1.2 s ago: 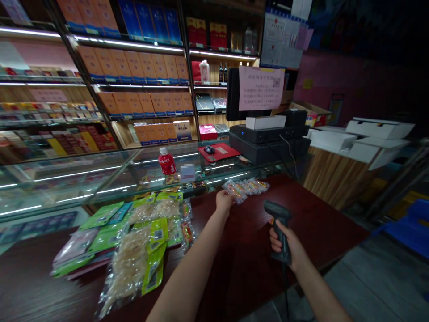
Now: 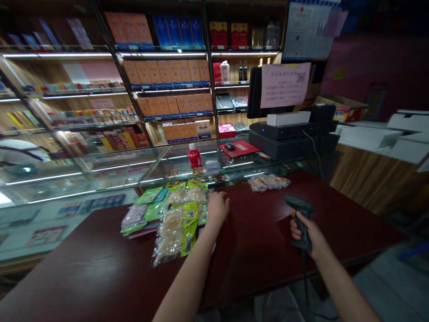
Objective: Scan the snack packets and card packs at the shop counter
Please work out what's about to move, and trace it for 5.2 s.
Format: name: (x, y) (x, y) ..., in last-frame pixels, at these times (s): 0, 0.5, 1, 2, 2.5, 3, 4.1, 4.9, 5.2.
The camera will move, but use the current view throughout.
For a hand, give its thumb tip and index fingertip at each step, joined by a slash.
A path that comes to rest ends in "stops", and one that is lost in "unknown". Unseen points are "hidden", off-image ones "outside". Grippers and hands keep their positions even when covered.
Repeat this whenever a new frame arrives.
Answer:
gray handheld barcode scanner: (301, 217) (301, 218) (301, 217) (287, 224) (284, 223) (275, 216) (270, 211) (281, 217) (296, 214)
small clear snack packet: (219, 214) (225, 214) (223, 208) (253, 199) stops
left hand: (227, 200)/(227, 196) (226, 215)/(227, 214) (226, 218)/(219, 206) (256, 206)/(255, 201) (256, 207)/(255, 201) (257, 207)/(255, 201) (257, 207)/(251, 193) unknown
right hand: (295, 213)/(292, 214) (295, 214)/(294, 215) (295, 214)/(294, 215) (277, 223)/(278, 223) (273, 220)/(277, 225) (263, 213)/(269, 219) (260, 209)/(265, 216) (271, 214)/(274, 217) (292, 208)/(288, 212)

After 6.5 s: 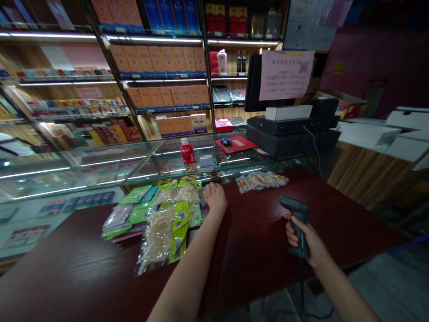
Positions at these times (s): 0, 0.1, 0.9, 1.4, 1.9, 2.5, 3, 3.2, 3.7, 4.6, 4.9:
gray handheld barcode scanner: (298, 220) (297, 221) (297, 221) (296, 222) (266, 223) (258, 231) (256, 228) (255, 226) (255, 227) (252, 221) (249, 218)
small clear snack packet: (212, 195) (213, 195) (222, 196) (223, 197) (231, 201) (231, 201) (231, 203) (231, 205) stops
left hand: (222, 192)/(219, 189) (215, 197)/(213, 193) (219, 205)/(217, 198) (227, 200)/(227, 202) (237, 206)/(234, 201) (235, 208)/(234, 204) (235, 209)/(232, 199) (234, 210)/(229, 195) (233, 208)/(227, 197) (235, 212)/(231, 197) (235, 210)/(232, 198)
right hand: (291, 217)/(287, 217) (290, 218)/(287, 218) (290, 219)/(287, 218) (289, 217)/(287, 219) (261, 227)/(262, 231) (243, 238)/(250, 236) (242, 233)/(250, 233) (241, 230)/(248, 230) (241, 233)/(247, 230) (240, 223)/(245, 224) (237, 219)/(243, 220)

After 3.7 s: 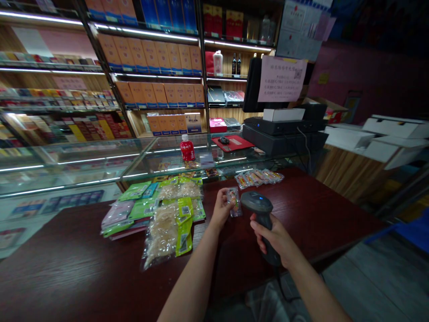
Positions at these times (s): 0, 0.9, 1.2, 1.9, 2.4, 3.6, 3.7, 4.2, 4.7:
gray handheld barcode scanner: (261, 216) (257, 211) (255, 209) (262, 215) (285, 215) (287, 208) (287, 209) (288, 210) (289, 214)
small clear snack packet: (234, 202) (234, 201) (234, 201) (235, 203) (236, 200) (242, 178) (241, 178) (240, 182) (240, 182)
left hand: (237, 201)/(229, 192) (238, 205)/(233, 192) (239, 203)/(234, 192) (239, 205)/(232, 193) (240, 203)/(232, 194) (250, 181)/(247, 178) (250, 184)/(247, 179) (242, 189)/(240, 183) (209, 197)/(210, 191)
right hand: (250, 221)/(253, 219) (247, 213)/(251, 215) (244, 209)/(247, 212) (251, 217)/(254, 218) (277, 212)/(275, 213) (283, 204)/(278, 208) (283, 204)/(278, 208) (284, 206)/(279, 209) (283, 211)/(280, 212)

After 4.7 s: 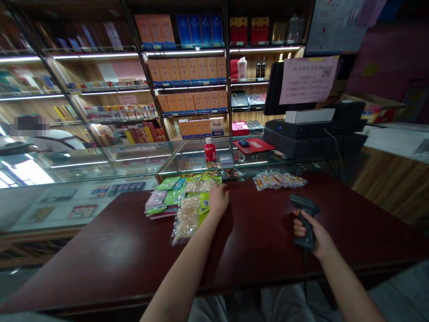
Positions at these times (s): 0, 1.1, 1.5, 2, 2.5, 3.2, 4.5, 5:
green-topped clear snack pouch: (210, 182) (214, 174) (250, 187) (260, 190) (259, 189) (254, 187) (252, 179) (256, 176)
left hand: (226, 192)/(228, 187) (217, 183)/(213, 177) (255, 191)/(247, 185) (264, 198)/(259, 190) (264, 199)/(260, 190) (258, 194)/(252, 188) (258, 188)/(252, 179) (261, 186)/(259, 179)
right hand: (299, 213)/(297, 214) (298, 212)/(296, 214) (298, 210)/(296, 212) (288, 215)/(288, 213) (287, 213)/(290, 216) (298, 209)/(294, 211) stops

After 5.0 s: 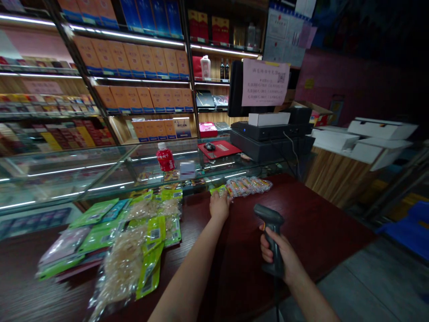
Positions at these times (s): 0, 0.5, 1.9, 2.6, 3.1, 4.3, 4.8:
gray handheld barcode scanner: (271, 231) (272, 231) (273, 236) (271, 242) (256, 245) (276, 239) (276, 239)
green-topped clear snack pouch: (221, 192) (227, 192) (224, 202) stops
green-topped clear snack pouch: (170, 203) (170, 203) (178, 198) (217, 210) (215, 211) (220, 203) (226, 194)
left hand: (229, 199)/(227, 191) (235, 197)/(230, 189) (184, 207)/(174, 197) (222, 214)/(215, 208) (221, 216)/(215, 210) (222, 206)/(215, 202) (232, 202)/(226, 191)
right hand: (266, 228)/(262, 229) (266, 228)/(262, 229) (266, 233)/(263, 232) (262, 242)/(260, 237) (243, 251)/(247, 245) (270, 239)/(265, 238) (270, 237)/(266, 237)

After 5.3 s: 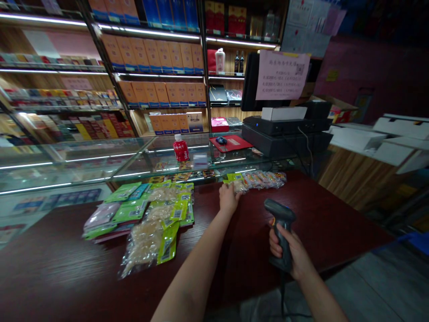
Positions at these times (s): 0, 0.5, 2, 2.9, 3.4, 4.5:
gray handheld barcode scanner: (282, 227) (283, 230) (284, 231) (282, 228) (266, 230) (280, 224)
green-topped clear snack pouch: (165, 211) (165, 211) (187, 197) (227, 195) stops
left hand: (241, 192)/(236, 184) (205, 199)/(204, 197) (189, 207)/(186, 194) (234, 205)/(223, 191) (233, 206)/(223, 190) (232, 203)/(219, 187)
right hand: (277, 225)/(272, 224) (277, 228)/(273, 227) (276, 229)/(273, 227) (276, 226)/(272, 225) (255, 236)/(257, 232) (273, 221)/(271, 221)

